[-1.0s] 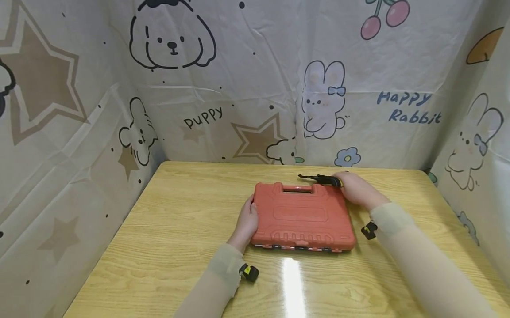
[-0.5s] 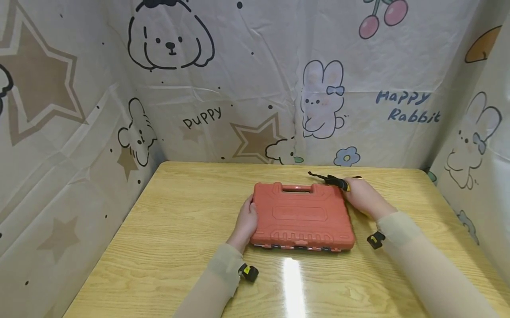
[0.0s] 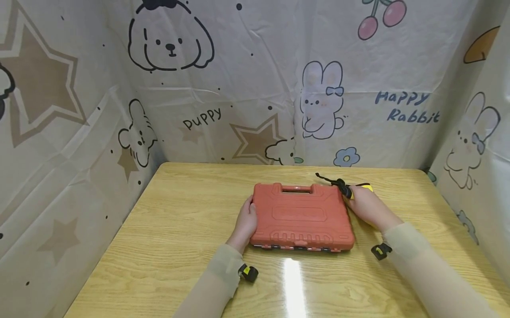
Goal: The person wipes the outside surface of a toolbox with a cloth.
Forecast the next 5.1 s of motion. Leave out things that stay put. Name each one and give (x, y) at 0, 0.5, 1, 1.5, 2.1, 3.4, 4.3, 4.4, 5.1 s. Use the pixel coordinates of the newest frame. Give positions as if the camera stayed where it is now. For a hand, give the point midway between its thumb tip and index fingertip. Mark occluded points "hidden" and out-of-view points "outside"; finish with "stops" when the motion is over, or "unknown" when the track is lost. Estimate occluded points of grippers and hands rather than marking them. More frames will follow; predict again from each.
yellow cloth with black trim: (355, 190) (364, 198) (367, 204) (367, 210) (369, 214) (376, 230) (378, 244) (378, 245) (379, 256)
right hand: (335, 193) (339, 201) (338, 201) (341, 201) (340, 208) (347, 231) (347, 242) (347, 243) (348, 246)

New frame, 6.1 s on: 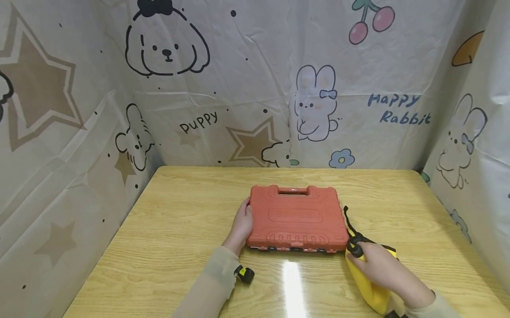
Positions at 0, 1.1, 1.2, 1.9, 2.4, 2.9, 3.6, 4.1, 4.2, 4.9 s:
yellow cloth with black trim: (371, 274) (356, 285) (355, 286) (340, 291) (319, 293) (303, 292) (292, 291) (283, 291) (282, 291) (278, 291)
right hand: (340, 251) (328, 256) (328, 257) (313, 260) (293, 261) (278, 262) (266, 262) (258, 261) (257, 260) (253, 261)

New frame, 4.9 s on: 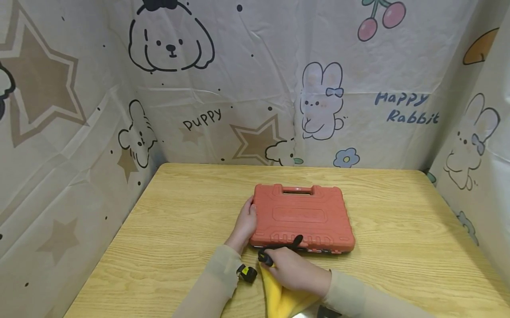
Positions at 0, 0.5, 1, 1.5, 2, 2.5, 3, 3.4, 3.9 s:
yellow cloth with black trim: (282, 292) (279, 292) (279, 292) (282, 291) (288, 290) (291, 270) (295, 244) (298, 227) (304, 223)
right hand: (256, 261) (254, 261) (253, 261) (255, 263) (262, 258) (275, 238) (294, 222) (302, 211) (305, 196)

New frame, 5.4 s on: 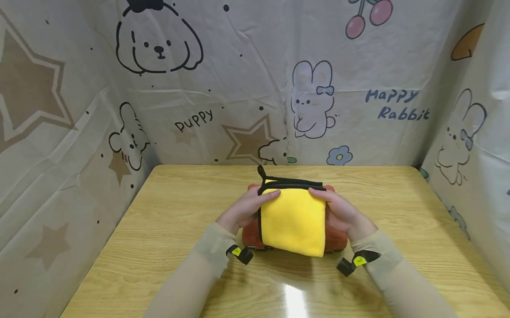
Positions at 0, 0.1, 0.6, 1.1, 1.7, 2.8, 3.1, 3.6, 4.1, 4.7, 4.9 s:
yellow cloth with black trim: (292, 218) (292, 218) (291, 219) (260, 210) (217, 204) (229, 211) (230, 205) (216, 196) (235, 206) (235, 210) (234, 211)
left hand: (276, 192) (276, 192) (273, 190) (245, 184) (210, 178) (228, 186) (227, 181) (217, 169) (238, 182) stops
right hand: (296, 191) (295, 190) (296, 191) (321, 182) (325, 189) stops

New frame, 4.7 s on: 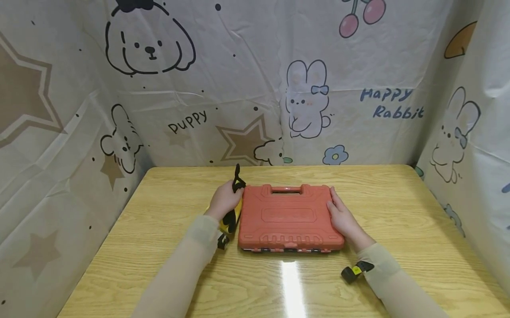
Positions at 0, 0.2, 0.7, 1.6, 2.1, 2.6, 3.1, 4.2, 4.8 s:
yellow cloth with black trim: (230, 212) (230, 213) (228, 220) (226, 233) (224, 239) (222, 246) (220, 253) (218, 261) (216, 264)
left hand: (237, 186) (237, 187) (236, 191) (235, 204) (235, 211) (235, 216) (234, 223) (233, 228) (231, 232)

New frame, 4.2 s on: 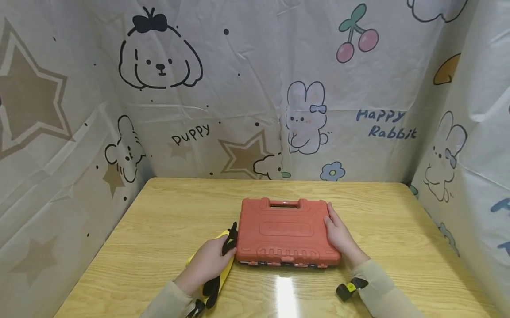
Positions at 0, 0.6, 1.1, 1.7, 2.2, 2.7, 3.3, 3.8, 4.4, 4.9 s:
yellow cloth with black trim: (215, 272) (213, 275) (212, 278) (208, 284) (203, 288) (197, 276) (220, 254) (243, 244) (276, 241) (291, 244)
left hand: (231, 239) (229, 243) (231, 248) (230, 256) (227, 257) (215, 243) (220, 227) (236, 217) (262, 209) (275, 211)

